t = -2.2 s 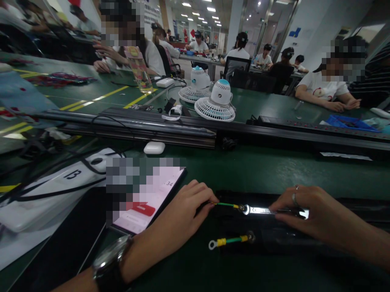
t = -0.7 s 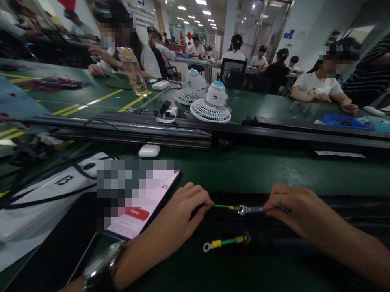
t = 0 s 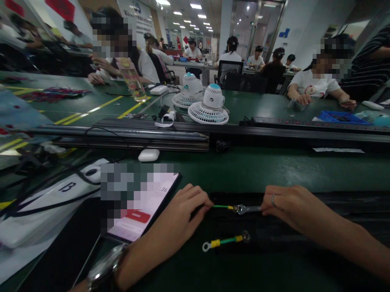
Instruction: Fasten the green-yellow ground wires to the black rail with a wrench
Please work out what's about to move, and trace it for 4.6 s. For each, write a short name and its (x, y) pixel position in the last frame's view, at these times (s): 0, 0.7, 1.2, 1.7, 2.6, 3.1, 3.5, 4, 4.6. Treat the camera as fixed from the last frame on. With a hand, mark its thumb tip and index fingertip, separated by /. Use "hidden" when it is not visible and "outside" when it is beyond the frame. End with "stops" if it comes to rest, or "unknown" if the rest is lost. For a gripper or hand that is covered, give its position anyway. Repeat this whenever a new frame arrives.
silver open-end wrench: (266, 208) (264, 208) (263, 205) (259, 199) (246, 198) (243, 202) (244, 205) (244, 209) (245, 209)
right hand: (267, 208)/(269, 215) (269, 208)/(264, 215) (270, 208)/(264, 213) (270, 200)/(260, 206) (246, 202)/(244, 208) (247, 206)/(249, 212) (235, 215)/(243, 218) (244, 226)/(250, 226) (247, 219)/(231, 231)

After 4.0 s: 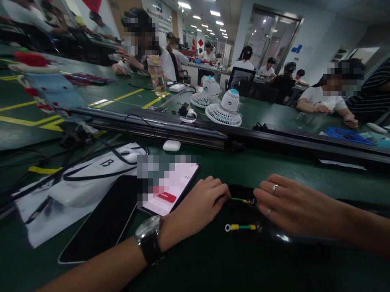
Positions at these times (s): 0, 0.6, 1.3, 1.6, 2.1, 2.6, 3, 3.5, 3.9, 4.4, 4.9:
silver open-end wrench: (261, 197) (263, 195) (273, 195) (267, 205) (274, 205) (278, 190) (281, 195) (280, 191) (274, 189) (271, 191) (270, 190)
right hand: (261, 211)/(265, 212) (265, 204)/(251, 212) (272, 197)/(265, 194) (272, 201)/(260, 201) (282, 213)/(265, 207) (279, 193)/(277, 188) (271, 200)/(259, 183) (273, 189)/(268, 202) (267, 187)/(269, 199) (260, 193)/(264, 200) (260, 190)/(263, 198)

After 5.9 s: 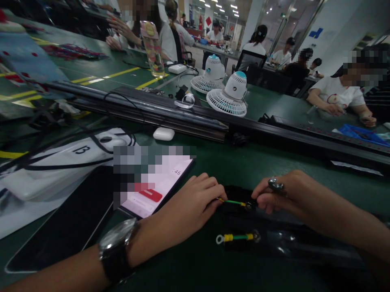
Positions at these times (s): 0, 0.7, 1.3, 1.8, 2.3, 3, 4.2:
silver open-end wrench: (265, 194) (264, 195) (266, 196) (269, 208) (275, 212) (280, 204) (279, 215)
right hand: (257, 198)/(255, 207) (257, 201)/(255, 209) (257, 201)/(254, 209) (266, 213)/(253, 219) (272, 222)/(261, 225) (271, 216)/(264, 216) (276, 221)/(263, 224)

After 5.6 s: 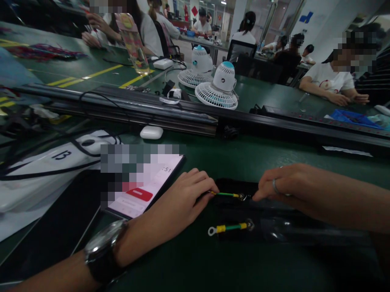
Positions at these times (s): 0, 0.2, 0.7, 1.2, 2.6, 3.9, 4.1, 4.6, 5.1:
silver open-end wrench: (267, 195) (267, 194) (267, 193) (265, 188) (260, 175) (247, 188) (250, 192) (257, 192) (259, 193)
left hand: (210, 194)/(216, 199) (209, 195)/(215, 200) (209, 194)/(216, 199) (209, 194)/(216, 199) (211, 195)/(215, 199) (211, 196)/(216, 200) (211, 198)/(216, 200) (214, 200)/(219, 196) (216, 197)/(228, 194)
right hand: (275, 202)/(257, 212) (274, 201)/(256, 211) (269, 200)/(260, 210) (270, 193)/(260, 204) (255, 187)/(252, 190) (251, 210)/(246, 207) (259, 211)/(247, 209) (268, 212)/(254, 214) (265, 212)/(257, 214)

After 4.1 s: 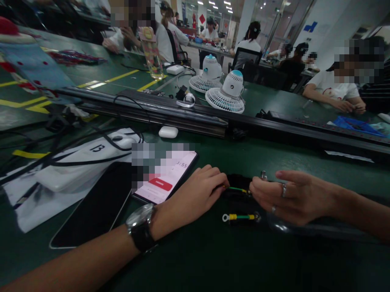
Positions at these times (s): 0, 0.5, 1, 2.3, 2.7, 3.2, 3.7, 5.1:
silver open-end wrench: (259, 183) (264, 184) (267, 185) (268, 176) (267, 178) (285, 177) (284, 177) (277, 184)
left hand: (223, 189)/(228, 191) (226, 191)/(230, 188) (228, 187)/(239, 185) (224, 187)/(240, 184) (237, 194)/(245, 179) (226, 185)/(235, 180) (222, 188)/(233, 184) (218, 188)/(230, 189)
right hand: (267, 198)/(256, 198) (274, 201)/(261, 204) (272, 201)/(264, 203) (268, 187)/(264, 189) (268, 179)/(260, 181) (282, 177)/(276, 179) (278, 178)/(278, 180) (270, 187)/(269, 189)

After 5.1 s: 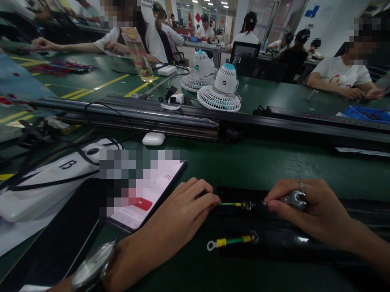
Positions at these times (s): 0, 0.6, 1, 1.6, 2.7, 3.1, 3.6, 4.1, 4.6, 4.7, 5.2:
silver open-end wrench: (277, 202) (271, 194) (270, 191) (266, 184) (255, 193) (257, 197) (262, 197) (267, 192) (267, 194) (266, 195) (266, 198)
right hand: (269, 205)/(267, 208) (266, 193)/(264, 202) (268, 191)/(259, 190) (265, 185)/(256, 173) (262, 198)/(251, 202) (261, 203)/(248, 205) (262, 202)/(255, 212) (271, 198)/(251, 197) (270, 197)/(254, 198) (268, 196)/(253, 199) (271, 206)/(244, 201)

